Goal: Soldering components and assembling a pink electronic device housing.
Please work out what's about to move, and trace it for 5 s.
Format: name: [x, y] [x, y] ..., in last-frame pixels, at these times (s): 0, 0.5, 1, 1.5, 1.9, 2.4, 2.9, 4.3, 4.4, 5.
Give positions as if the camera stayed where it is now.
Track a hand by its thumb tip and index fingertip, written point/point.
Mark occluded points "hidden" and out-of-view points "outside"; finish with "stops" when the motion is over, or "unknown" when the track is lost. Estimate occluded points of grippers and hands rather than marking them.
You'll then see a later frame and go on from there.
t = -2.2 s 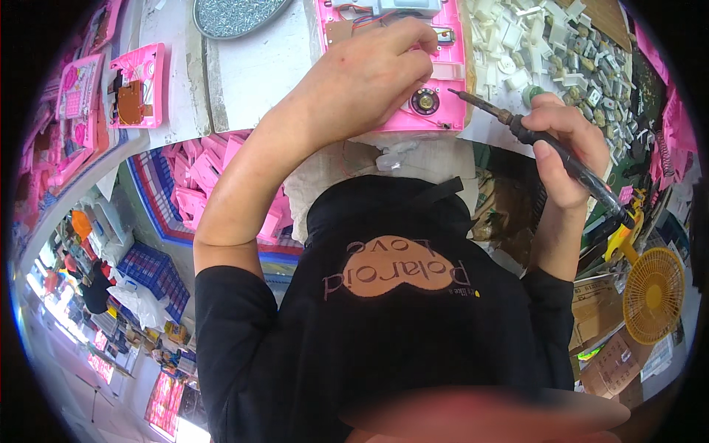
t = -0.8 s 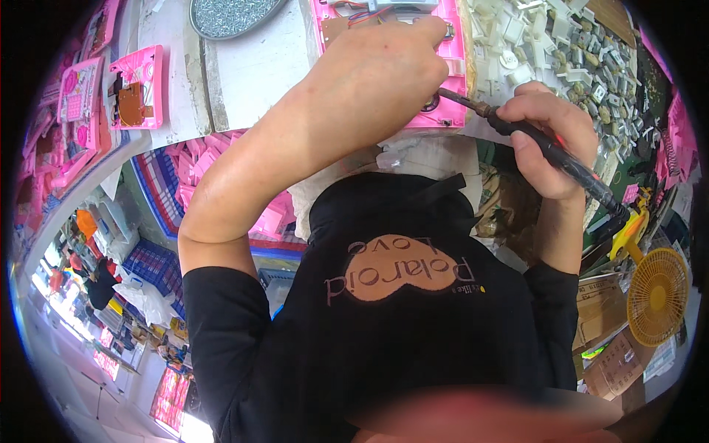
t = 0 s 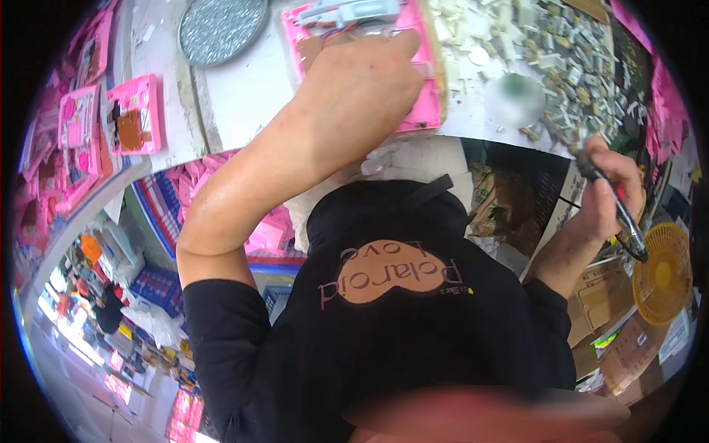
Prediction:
black soldering iron: [599, 184] [666, 211] [666, 177] [660, 130] stops
left hand: [388, 89]/[397, 83] [374, 87]/[385, 78] [353, 94]/[372, 72] [367, 96]/[384, 75] [387, 58]/[396, 34] [393, 49]/[388, 39] [390, 27]/[382, 15] [403, 44]/[393, 27] stops
right hand: [600, 184]/[601, 152] [672, 209]/[674, 207] [643, 159]/[639, 138] [412, 36]/[435, 34] [417, 32]/[437, 33] [426, 34]/[440, 28] [423, 30]/[436, 35] [432, 41]/[434, 32] [431, 40]/[435, 32] [430, 33]/[436, 30]

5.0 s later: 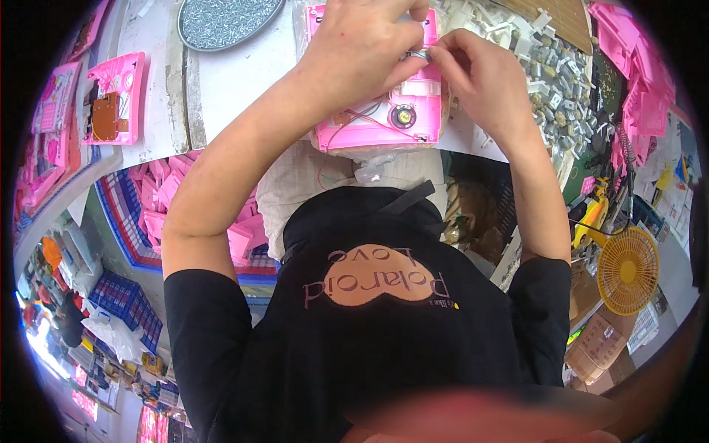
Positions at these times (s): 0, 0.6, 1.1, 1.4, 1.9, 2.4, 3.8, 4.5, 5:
left hand: [414, 57]/[408, 38] [411, 58]/[404, 43] [411, 57]/[406, 43] [411, 57]/[406, 44] [410, 59]/[411, 45] [409, 61]/[408, 45] [413, 57]/[404, 46] [411, 56]/[406, 46] [420, 51]/[424, 41]
right hand: [437, 52]/[441, 50] [446, 82]/[433, 61] [446, 92]/[437, 64] [442, 98]/[434, 67] [453, 73]/[444, 57] [440, 54]/[438, 41] [441, 49]/[449, 49] [432, 50]/[443, 54] [448, 63]/[442, 52]

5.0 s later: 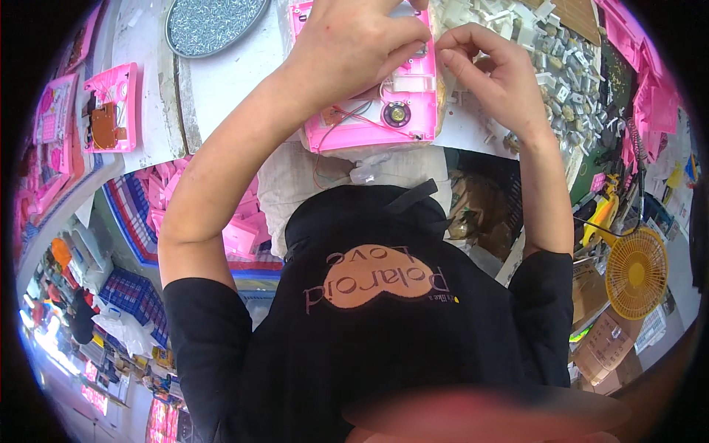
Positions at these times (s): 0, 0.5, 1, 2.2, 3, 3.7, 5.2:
right hand: [446, 55]/[440, 44] [433, 59]/[431, 42] [436, 59]/[433, 43] [434, 50]/[431, 39] [432, 61]/[433, 46] [425, 61]/[433, 46] [439, 52]/[431, 42]

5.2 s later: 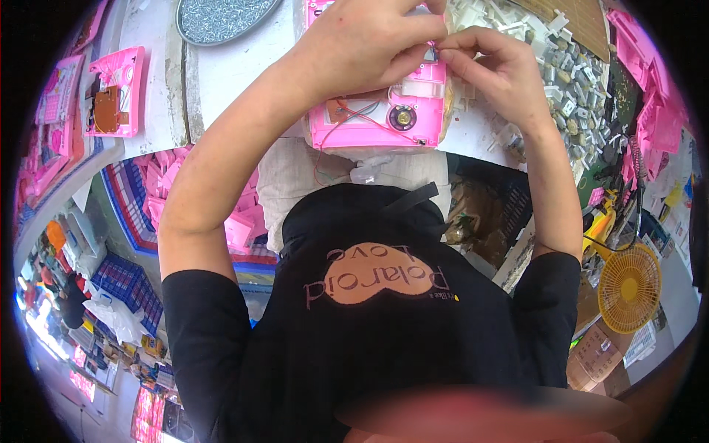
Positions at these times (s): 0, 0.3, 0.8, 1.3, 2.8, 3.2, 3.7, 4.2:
left hand: [422, 44]/[432, 33] [421, 45]/[432, 33] [424, 44]/[439, 31] [418, 52]/[435, 29] [411, 45]/[428, 28] [409, 48]/[429, 31] [413, 65]/[424, 50] [408, 68]/[429, 50]
right hand: [449, 57]/[442, 47] [443, 51]/[442, 46] [442, 52]/[445, 50] [443, 54]/[449, 50] [457, 64]/[441, 45] [461, 52]/[444, 34] [447, 94]/[442, 67] [460, 76]/[450, 60]

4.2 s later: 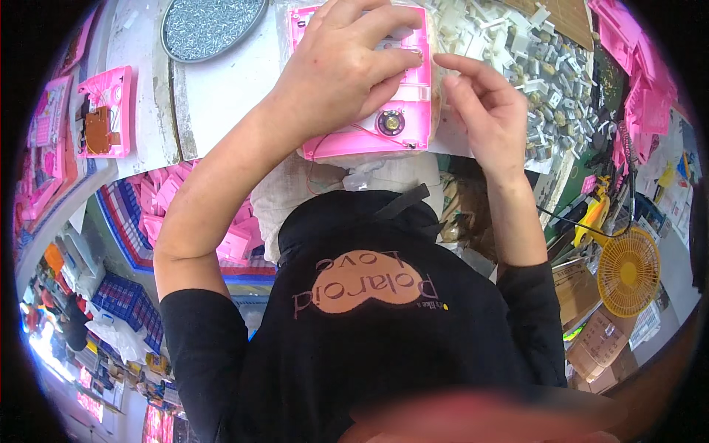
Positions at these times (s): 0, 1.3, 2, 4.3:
left hand: [392, 73]/[412, 53] [393, 68]/[393, 57] [395, 67]/[394, 55] [356, 83]/[368, 62]
right hand: [444, 77]/[433, 61] [433, 44]/[432, 50] [434, 61]/[431, 44] [665, 155]/[670, 153]

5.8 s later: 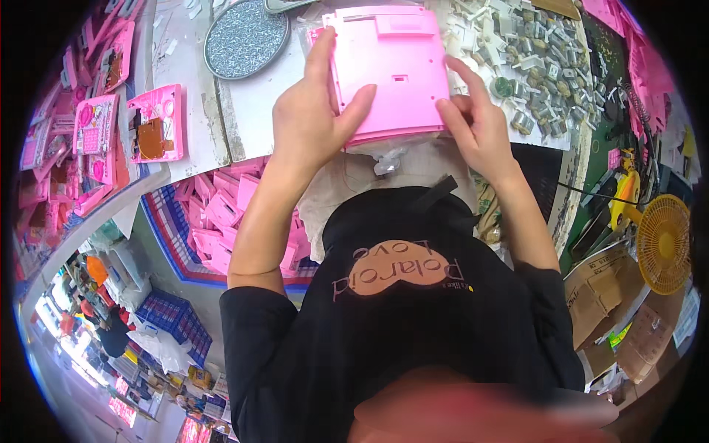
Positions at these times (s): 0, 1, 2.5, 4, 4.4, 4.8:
pink plastic back cover: [389, 73] [376, 78] stops
left hand: [368, 93]/[324, 37] [362, 148]/[341, 81] [244, 45]/[237, 47] [266, 67]/[268, 66] [289, 66]/[289, 67] [332, 50]/[313, 60]
right hand: [438, 105]/[447, 61] [431, 113]/[411, 73] [255, 16]/[246, 9] [411, 15]/[411, 9] stops

